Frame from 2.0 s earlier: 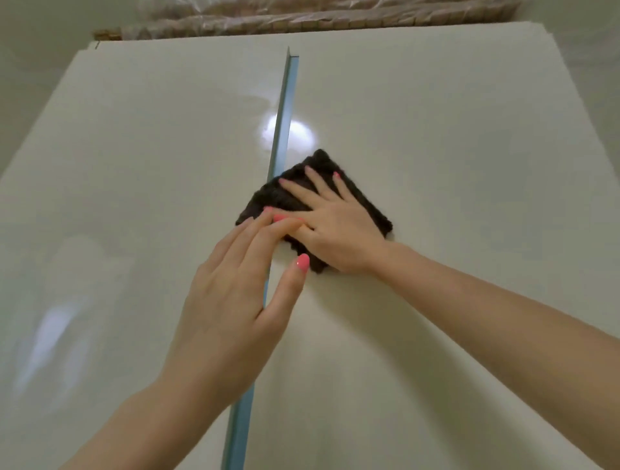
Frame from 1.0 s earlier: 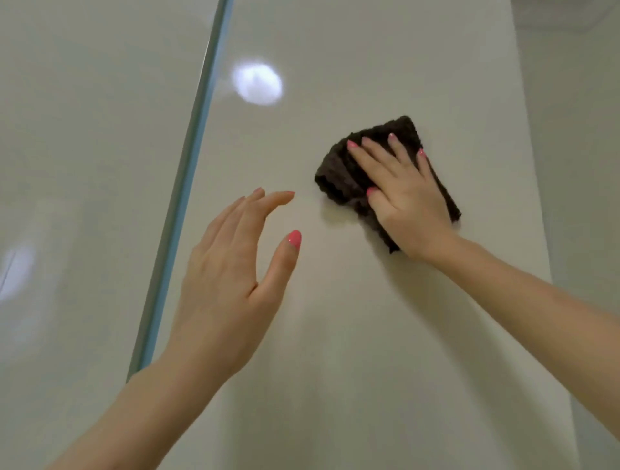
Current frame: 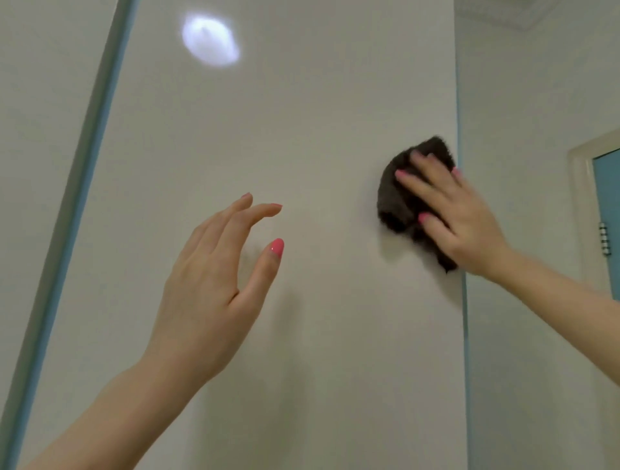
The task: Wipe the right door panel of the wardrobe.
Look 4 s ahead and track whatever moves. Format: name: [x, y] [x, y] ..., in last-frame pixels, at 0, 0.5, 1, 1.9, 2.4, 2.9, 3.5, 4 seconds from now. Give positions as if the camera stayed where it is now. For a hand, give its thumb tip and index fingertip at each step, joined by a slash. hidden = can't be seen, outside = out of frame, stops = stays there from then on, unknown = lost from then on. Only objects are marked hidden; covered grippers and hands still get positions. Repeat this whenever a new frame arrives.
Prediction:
dark brown cloth: [421, 197] [348, 417] [190, 308] [264, 422] outside outside outside [203, 362]
left hand: [282, 245]/[291, 204] [206, 286]/[220, 246] [78, 311]/[105, 267] [32, 424]/[91, 356] [160, 466]/[190, 392] outside/[274, 448] outside outside
right hand: [420, 214]/[400, 171] [343, 452]/[298, 412] [160, 338]/[140, 289] [267, 447]/[217, 418] outside outside/[359, 457] outside [177, 392]/[162, 334]

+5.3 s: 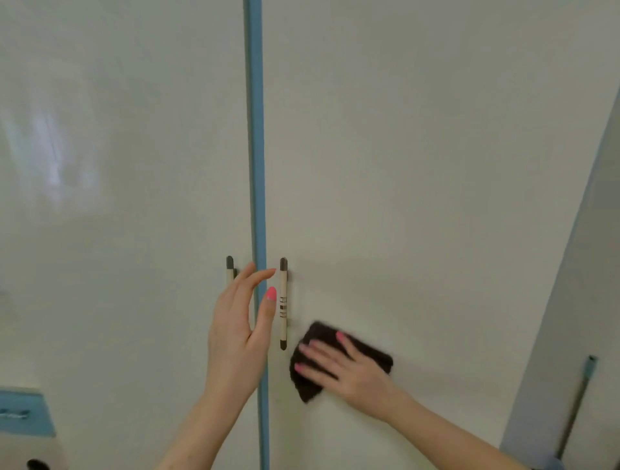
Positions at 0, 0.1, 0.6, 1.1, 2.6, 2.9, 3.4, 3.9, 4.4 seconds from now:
dark brown cloth: [332, 358] [340, 314] [322, 394] [421, 386] [483, 371] [441, 419] [359, 375] [306, 361] [347, 444]
left hand: [269, 291]/[276, 268] [271, 286]/[277, 263] [308, 301]/[310, 282] [358, 330]/[355, 308] [343, 426]/[339, 397] [329, 464]/[325, 430] outside/[307, 465] outside outside
right hand: [327, 363]/[302, 351] [335, 319]/[323, 292] [323, 407]/[300, 397] [424, 390]/[393, 385] [479, 374]/[472, 344] [424, 419]/[420, 395] [336, 377]/[340, 357] [286, 370]/[282, 346] [344, 452]/[324, 443]

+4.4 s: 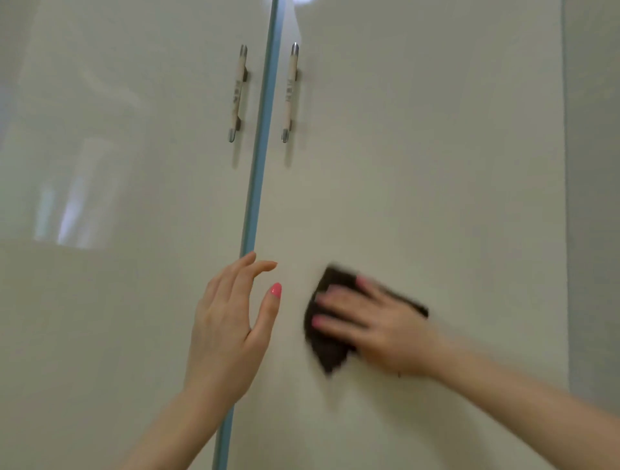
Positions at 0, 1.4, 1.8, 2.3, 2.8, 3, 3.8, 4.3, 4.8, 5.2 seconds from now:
dark brown cloth: [354, 312] [509, 407] outside outside outside outside outside outside outside [505, 426]
left hand: [279, 284]/[277, 262] [367, 399]/[357, 361] [366, 456]/[353, 411] outside outside outside outside outside outside outside
right hand: [350, 328]/[323, 311] [492, 419]/[482, 371] outside/[466, 452] outside outside outside outside outside outside [491, 429]/[467, 403]

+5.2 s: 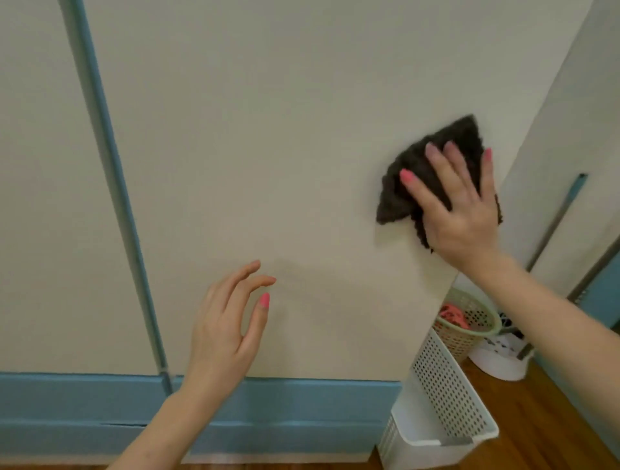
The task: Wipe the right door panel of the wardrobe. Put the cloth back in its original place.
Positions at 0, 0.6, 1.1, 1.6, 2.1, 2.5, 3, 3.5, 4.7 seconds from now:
dark brown cloth: [442, 181] [411, 327] [379, 352] [281, 291] outside hidden hidden hidden hidden
left hand: [264, 294]/[273, 281] [301, 299]/[315, 284] [257, 336]/[272, 318] [239, 313]/[231, 280] outside unknown
right hand: [425, 188]/[408, 160] [406, 328]/[432, 303] [357, 352]/[385, 340] [283, 309]/[266, 268] outside unknown

